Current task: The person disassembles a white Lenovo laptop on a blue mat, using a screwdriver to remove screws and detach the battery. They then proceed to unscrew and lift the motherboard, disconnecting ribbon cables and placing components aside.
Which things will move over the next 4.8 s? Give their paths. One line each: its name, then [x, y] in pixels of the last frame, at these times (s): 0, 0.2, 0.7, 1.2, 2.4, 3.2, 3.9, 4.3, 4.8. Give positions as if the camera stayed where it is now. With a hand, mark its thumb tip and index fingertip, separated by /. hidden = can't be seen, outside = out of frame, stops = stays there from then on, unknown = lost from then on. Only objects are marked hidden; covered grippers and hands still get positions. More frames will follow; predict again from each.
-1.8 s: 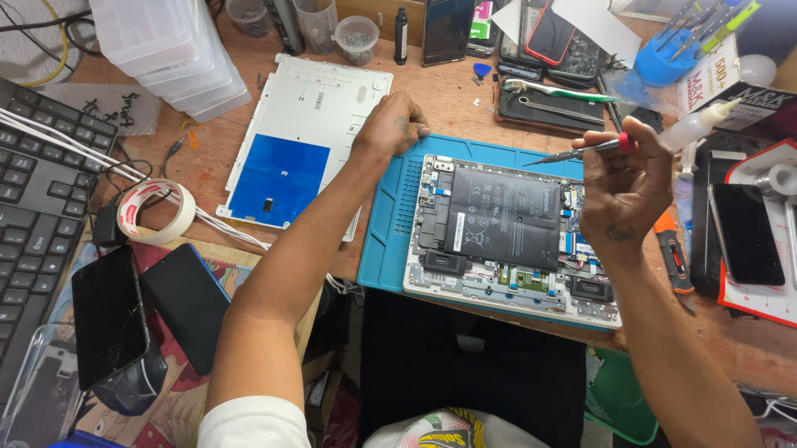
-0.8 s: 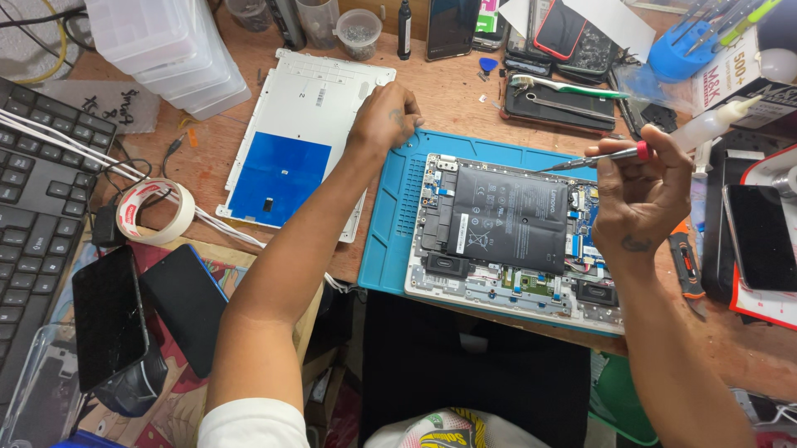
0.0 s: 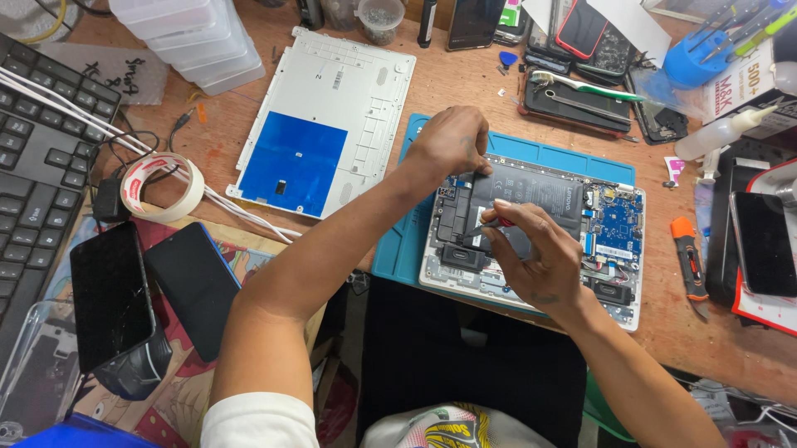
red-capped precision screwdriver: [482, 225] [479, 225] [471, 234] [474, 232] [486, 226] [488, 227] [565, 191] [622, 172] [620, 171]
left hand: [487, 175]/[472, 158] [487, 175]/[472, 160] [488, 177]/[475, 160] [490, 176]/[476, 160] [489, 177]/[475, 159] [489, 169]/[474, 158] [499, 153]/[498, 150] [547, 182]/[544, 178] [537, 181]/[538, 180]
right hand: [486, 233]/[498, 202] [484, 233]/[495, 202] [468, 241]/[473, 215] [472, 239]/[474, 215] [482, 237]/[486, 207] [476, 242]/[489, 211] [573, 196]/[606, 166] [638, 174]/[682, 148] [637, 173]/[681, 148]

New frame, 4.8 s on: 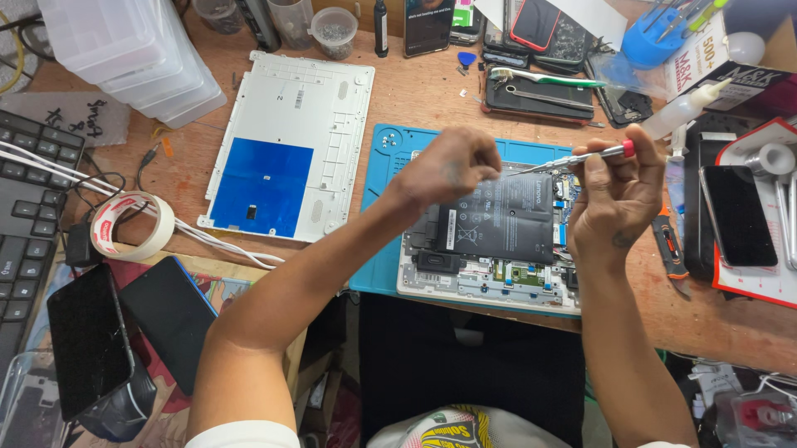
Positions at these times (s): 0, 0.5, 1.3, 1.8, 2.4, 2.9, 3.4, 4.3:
red-capped precision screwdriver: [578, 158] [593, 161] [598, 165] [629, 237] [620, 250] [609, 252] [608, 255] [604, 249]
left hand: [500, 177]/[501, 175] [413, 132]/[416, 131] [418, 125]/[425, 123] [505, 194]/[504, 184] [502, 200]/[501, 190] [499, 200]/[498, 190] [500, 200]/[497, 192] [516, 218]/[517, 209]
right hand: [594, 159]/[632, 130] [608, 164]/[652, 136] [611, 167]/[656, 138] [634, 240]/[672, 214] [615, 253]/[649, 231] [594, 255]/[629, 237] [596, 256]/[629, 239] [589, 252]/[628, 225]

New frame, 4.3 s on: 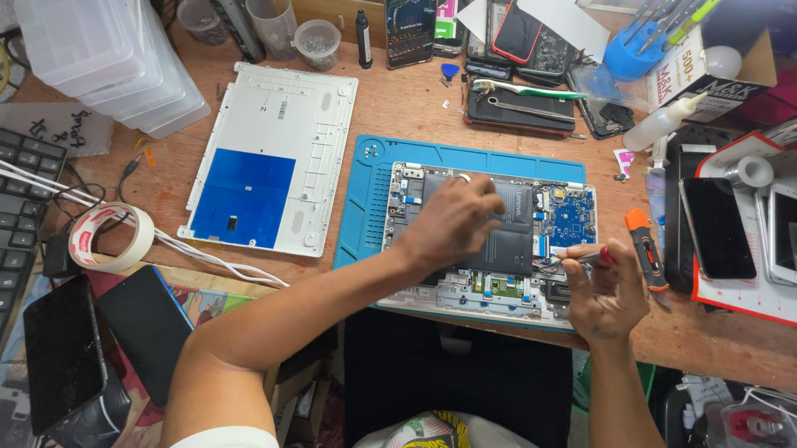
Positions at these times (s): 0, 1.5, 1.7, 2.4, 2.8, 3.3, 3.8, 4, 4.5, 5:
red-capped precision screwdriver: [583, 259] [586, 269] [585, 270] [588, 266] [609, 261] [606, 265] [614, 261] stops
left hand: [498, 228]/[499, 218] [498, 291]/[513, 254] [505, 291]/[511, 259] [505, 285]/[509, 263] [520, 278]/[518, 259] [527, 278]/[526, 275] [438, 152]/[432, 150] [396, 148]/[395, 148] [383, 147]/[386, 149] [382, 140]/[388, 141]
right hand: [569, 262]/[606, 236] [571, 276]/[598, 254] [574, 269]/[594, 255] [577, 271]/[615, 249] [600, 267]/[651, 245] [600, 269]/[649, 253] [605, 265]/[655, 249] [604, 264]/[652, 248] stops

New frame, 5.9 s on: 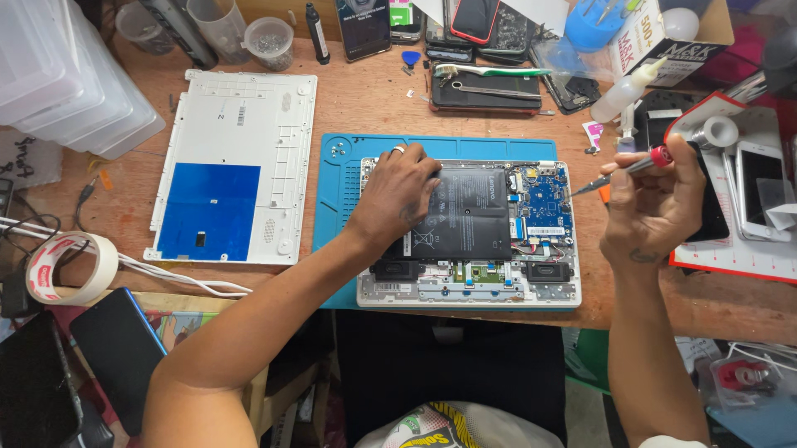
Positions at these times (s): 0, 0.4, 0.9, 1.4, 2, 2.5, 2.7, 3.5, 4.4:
red-capped precision screwdriver: [623, 172] [607, 193] [566, 249] [563, 252] [561, 254] [559, 250] [558, 252] [571, 246] [591, 228]
left hand: [439, 181]/[435, 169] [440, 180]/[436, 168] [517, 251]/[507, 246] [531, 259]/[531, 249] [534, 251]/[529, 249] [532, 254]/[529, 244] [531, 255]/[528, 245] [532, 257]/[526, 253] [450, 184]/[449, 171]
right hand: [622, 174]/[670, 143] [598, 204]/[609, 171] [554, 253]/[557, 244] [548, 253]/[549, 244] [550, 254]/[550, 245] [545, 252]/[548, 243] [543, 253]/[548, 245] [562, 244]/[568, 232] [589, 232]/[594, 208]

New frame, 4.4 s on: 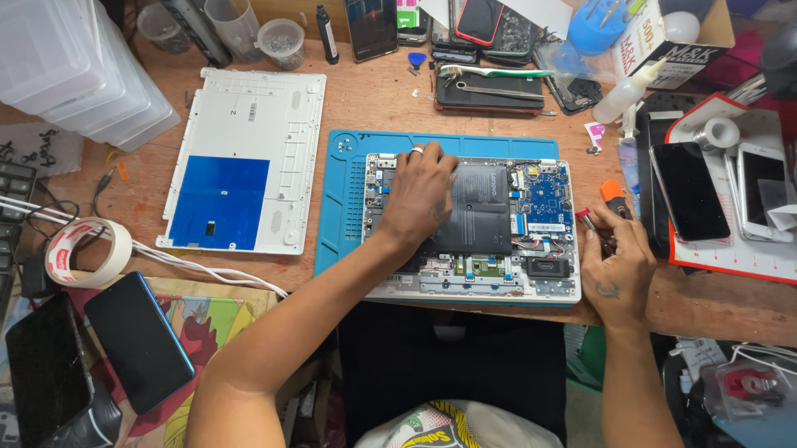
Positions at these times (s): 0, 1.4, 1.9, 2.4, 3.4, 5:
black Lenovo laptop battery: [461, 209] [479, 196] [264, 98] [231, 139] stops
left hand: [454, 177]/[454, 166] [499, 155]/[466, 155] [225, 39]/[216, 58] [186, 104]/[178, 126] [213, 117]/[192, 117] [728, 442]/[790, 427]

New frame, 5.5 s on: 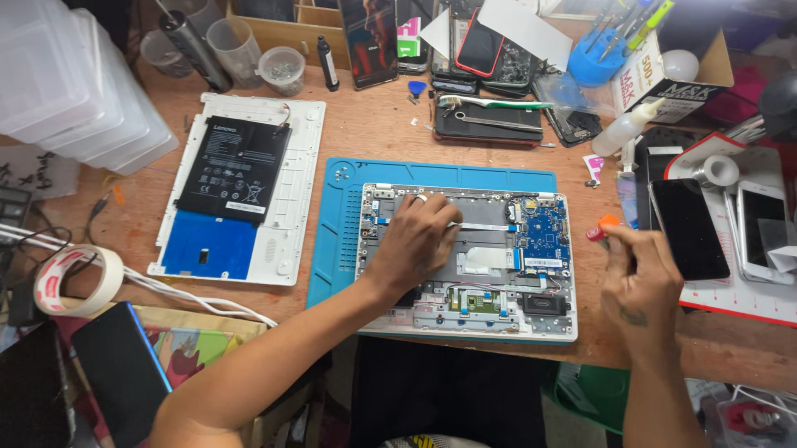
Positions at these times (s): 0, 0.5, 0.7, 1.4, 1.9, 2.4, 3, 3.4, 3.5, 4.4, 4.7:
red-capped precision screwdriver: [600, 234] [539, 216] [537, 222] [538, 222] [540, 224] [540, 225] [541, 221] [541, 220] [541, 221] [466, 209] [383, 205]
left hand: [459, 226]/[455, 225] [465, 234]/[459, 227] [467, 233]/[461, 228] [466, 232]/[464, 227] [467, 233]/[465, 227] [467, 232]/[463, 228] [468, 232]/[464, 228] [467, 230]/[463, 228] [467, 229]/[463, 228] [457, 242]/[458, 222] [452, 246]/[456, 219]
right hand: [611, 233]/[608, 223] [539, 225]/[536, 216] [533, 232]/[538, 226] [527, 233]/[542, 236] [525, 233]/[543, 242] [524, 234]/[546, 243] [526, 230]/[544, 238] [528, 231]/[540, 236] [527, 231]/[539, 237] [452, 211]/[441, 205] [386, 216]/[377, 209]

